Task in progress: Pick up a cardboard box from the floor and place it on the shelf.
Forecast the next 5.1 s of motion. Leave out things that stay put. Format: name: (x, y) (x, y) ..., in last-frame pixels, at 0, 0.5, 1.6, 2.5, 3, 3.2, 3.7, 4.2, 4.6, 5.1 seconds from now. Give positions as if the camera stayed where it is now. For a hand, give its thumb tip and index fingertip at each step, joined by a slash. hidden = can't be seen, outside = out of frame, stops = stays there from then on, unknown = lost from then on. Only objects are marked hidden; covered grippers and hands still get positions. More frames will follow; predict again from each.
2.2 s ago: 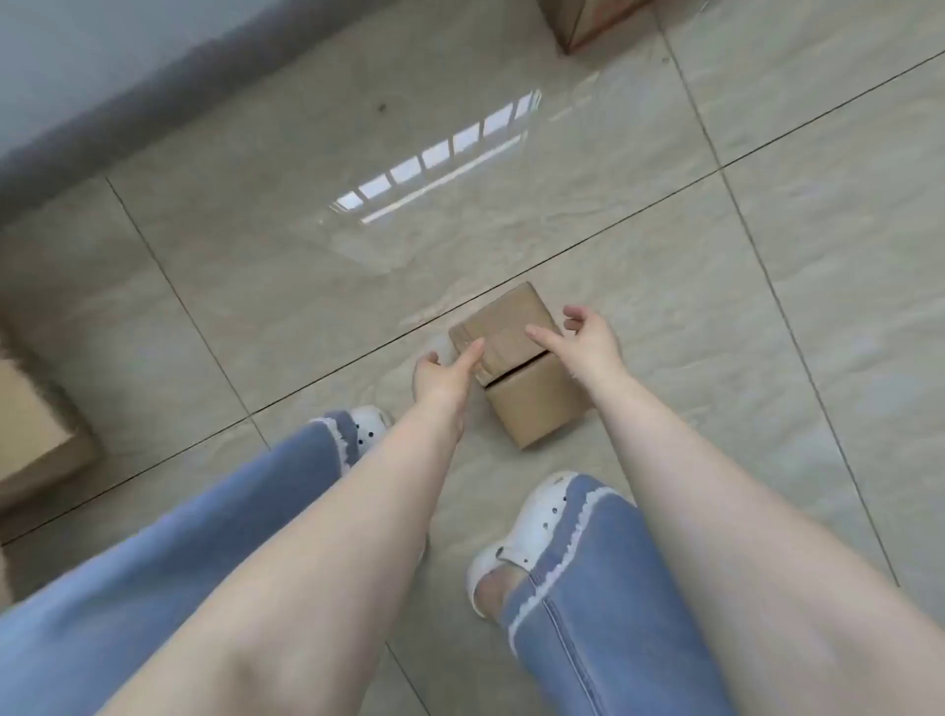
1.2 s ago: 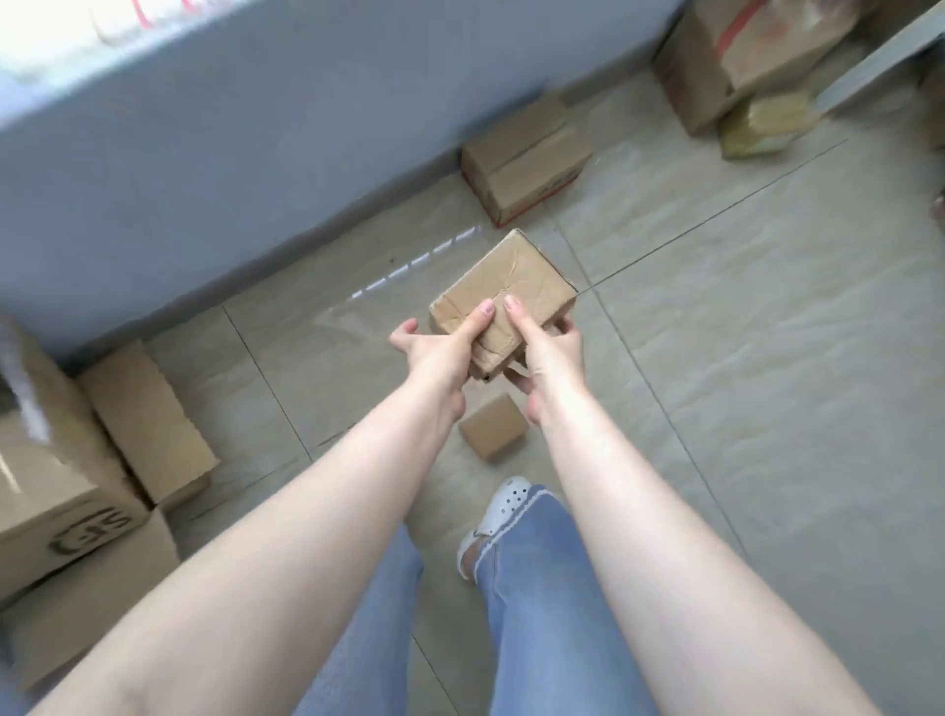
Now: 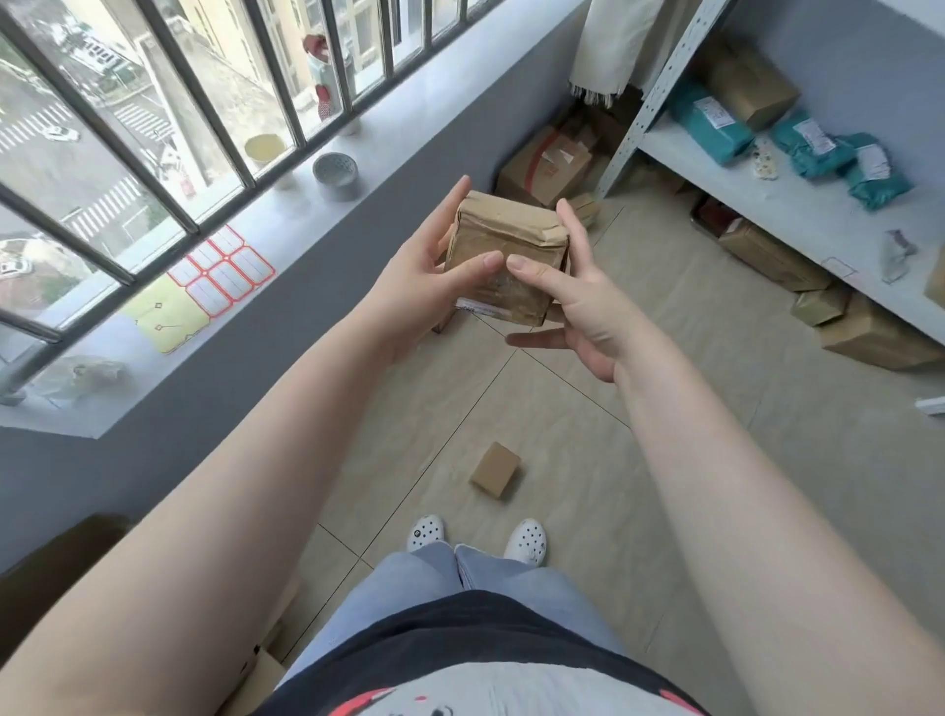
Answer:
worn cardboard box with white label and handwritten numbers: (505, 258) (523, 257) (541, 257) (540, 227) (531, 214) (543, 228) (670, 296) (867, 382) outside outside
left hand: (506, 263)/(470, 190) (512, 253)/(506, 204) (564, 222)/(538, 202) (548, 216)/(430, 147) (530, 242)/(505, 199) (535, 252)/(512, 200) (666, 320)/(652, 273) (872, 402)/(849, 361) outside/(939, 329) outside
right hand: (504, 264)/(554, 208) (528, 245)/(529, 238) (576, 229)/(575, 217) (559, 234)/(590, 205) (552, 234)/(572, 225) (555, 242)/(580, 217) (672, 311)/(683, 296) (875, 394)/(863, 376) outside/(939, 343) outside

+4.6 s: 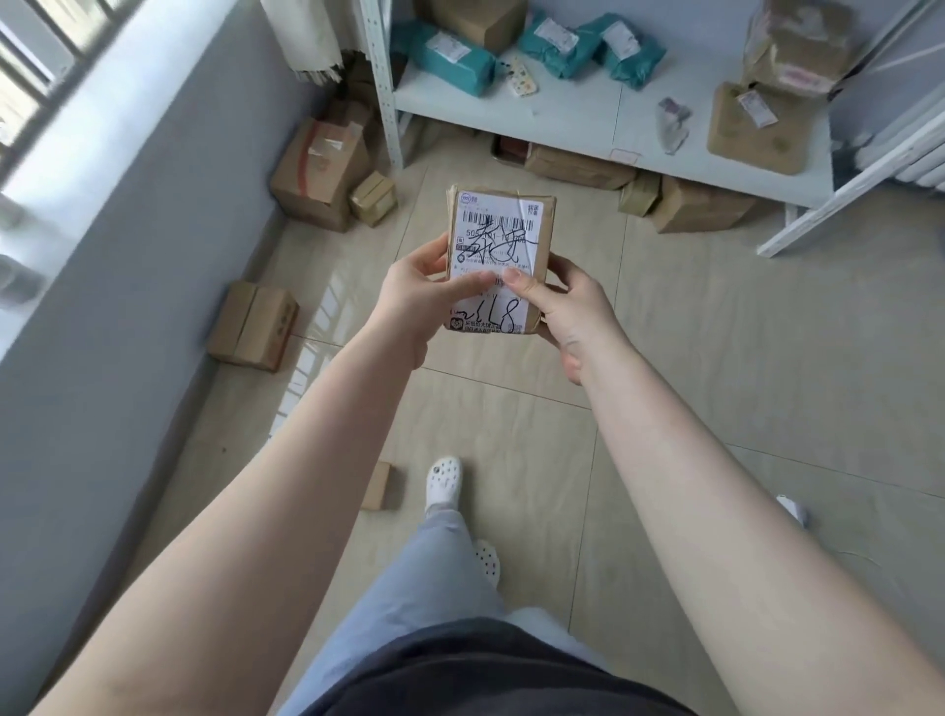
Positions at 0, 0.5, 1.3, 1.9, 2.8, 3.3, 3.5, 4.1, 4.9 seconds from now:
worn cardboard box with white label and handwritten numbers: (499, 261) (526, 81) outside outside outside outside outside outside outside
left hand: (494, 280)/(486, 246) (524, 93)/(514, 73) outside outside outside outside outside outside outside
right hand: (496, 272)/(515, 255) (527, 83)/(538, 83) outside outside outside outside outside outside outside

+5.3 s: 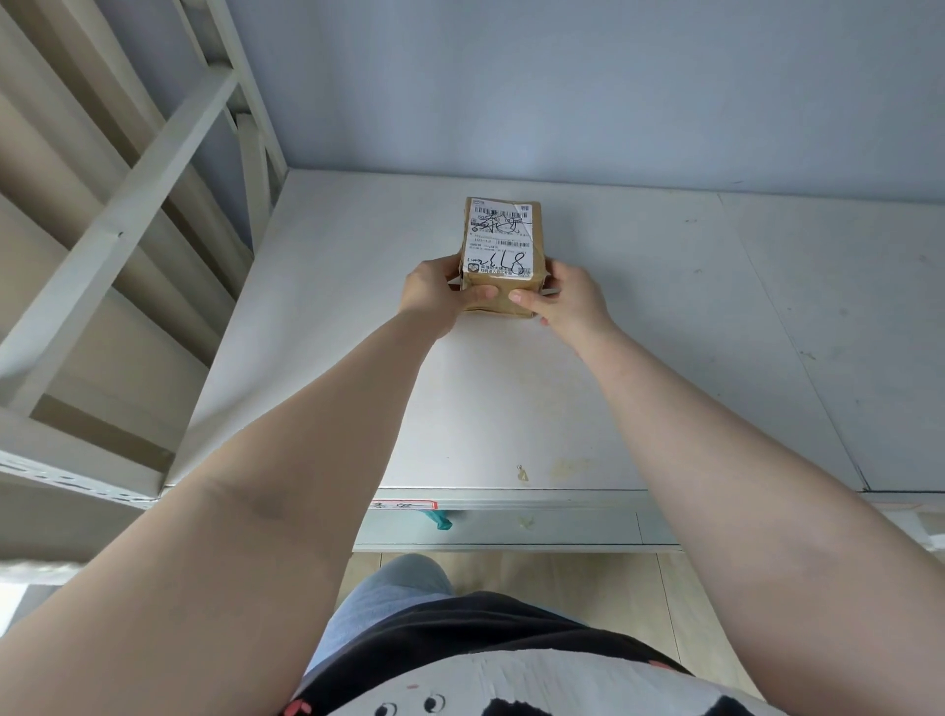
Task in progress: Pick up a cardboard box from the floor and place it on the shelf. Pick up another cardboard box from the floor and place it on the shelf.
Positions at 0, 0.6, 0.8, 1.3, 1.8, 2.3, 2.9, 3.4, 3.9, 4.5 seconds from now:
left hand: (495, 292)/(484, 266) (494, 282)/(484, 255) (494, 280)/(484, 250) (498, 277)/(466, 238) (497, 277)/(464, 241) (489, 286)/(437, 261) (293, 675)/(286, 657) outside unknown
right hand: (511, 297)/(520, 264) (512, 287)/(522, 253) (512, 286)/(522, 253) (512, 284)/(520, 249) (513, 282)/(528, 241) (514, 294)/(548, 278) (337, 611)/(338, 616) outside unknown

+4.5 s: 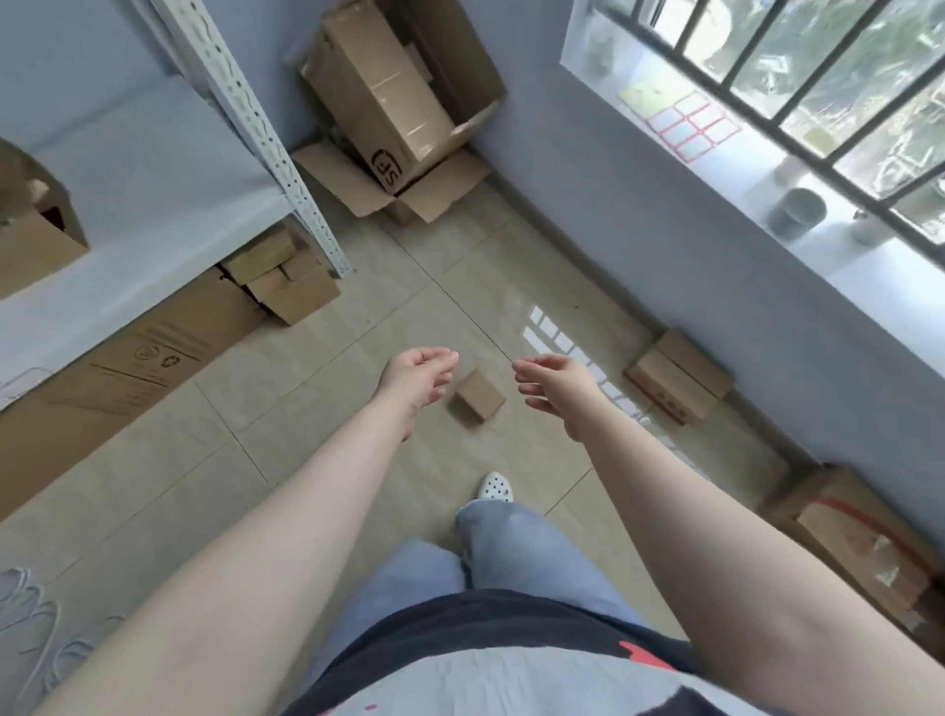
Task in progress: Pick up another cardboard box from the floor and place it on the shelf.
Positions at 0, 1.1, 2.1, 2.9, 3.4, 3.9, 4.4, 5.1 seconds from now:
smooth cardboard box with white label marked 青岛: (478, 396) (478, 396) (482, 400) (566, 321) (574, 193) (582, 156) (604, 160) (595, 192)
left hand: (454, 356)/(450, 354) (497, 255)/(502, 257) (479, 393)/(489, 385) (566, 313)/(565, 303) (541, 176)/(666, 170) (604, 97)/(630, 189) (632, 133)/(588, 188) (603, 166)/(635, 204)
right hand: (513, 363)/(520, 367) (511, 288)/(519, 307) (477, 398)/(475, 403) (557, 316)/(563, 347) (594, 207)/(565, 233) (576, 135)/(649, 190) (581, 131)/(677, 202) (616, 171)/(685, 266)

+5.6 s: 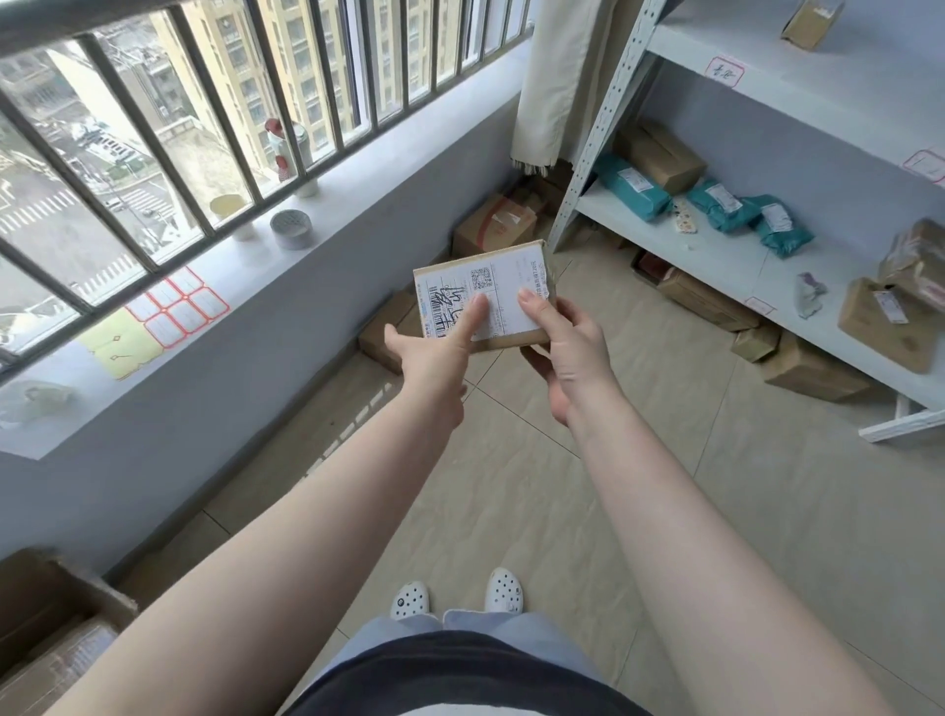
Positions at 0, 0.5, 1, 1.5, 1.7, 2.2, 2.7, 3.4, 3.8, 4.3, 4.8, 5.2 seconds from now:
smooth cardboard box with white label marked 青岛: (484, 300) (484, 316) (485, 295) (510, 289) (545, 278) (651, 234) (703, 176) (754, 100) (791, 56) (812, 4) outside outside
left hand: (488, 292)/(392, 324) (491, 305)/(454, 284) (495, 298)/(471, 264) (518, 284)/(478, 263) (549, 276)/(523, 244) (658, 233)/(653, 212) (709, 171)/(707, 154) (764, 89)/(748, 82) (798, 50)/(790, 42) outside outside outside
right hand: (517, 297)/(525, 295) (507, 315)/(537, 280) (510, 298)/(515, 289) (524, 293)/(538, 290) (556, 284)/(572, 282) (659, 238)/(669, 247) (710, 176)/(713, 192) (761, 98)/(766, 118) (797, 57)/(801, 67) (821, 1)/(821, 20) outside outside

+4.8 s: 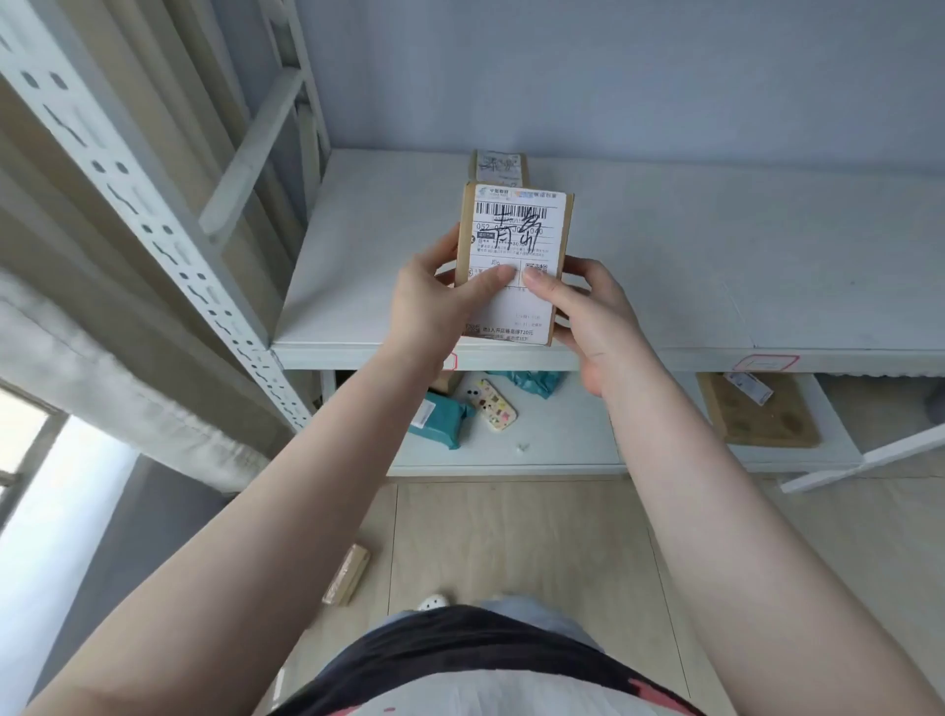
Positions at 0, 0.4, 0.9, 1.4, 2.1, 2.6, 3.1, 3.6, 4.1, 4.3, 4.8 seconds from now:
smooth cardboard box with white label marked 青岛: (512, 264) (591, 187) hidden hidden outside outside outside outside outside outside outside
left hand: (512, 271)/(486, 234) (597, 195)/(533, 121) unknown
right hand: (522, 272)/(544, 261) (602, 214)/(625, 180) unknown

